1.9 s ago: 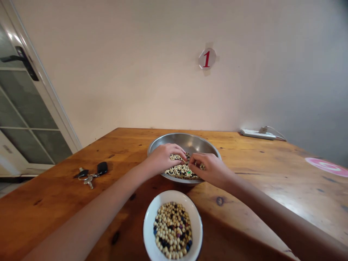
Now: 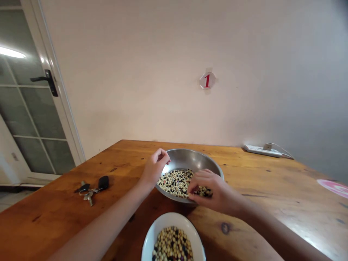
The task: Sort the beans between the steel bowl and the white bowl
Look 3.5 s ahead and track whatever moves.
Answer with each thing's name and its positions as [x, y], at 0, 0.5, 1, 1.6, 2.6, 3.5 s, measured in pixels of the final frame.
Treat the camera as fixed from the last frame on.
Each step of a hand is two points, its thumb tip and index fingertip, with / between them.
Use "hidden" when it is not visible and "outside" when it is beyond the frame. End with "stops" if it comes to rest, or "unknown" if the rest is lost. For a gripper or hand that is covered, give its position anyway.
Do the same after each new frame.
left hand: [169, 157]/[168, 161] [172, 158]/[172, 161] [177, 162]/[177, 165] [177, 161]/[176, 164] [178, 163]/[177, 166] [180, 166]/[179, 169]
right hand: [191, 195]/[189, 196] [186, 214]/[183, 209] [182, 199]/[182, 208] [197, 168]/[193, 166] [198, 170]/[198, 167] [199, 172]/[198, 169]

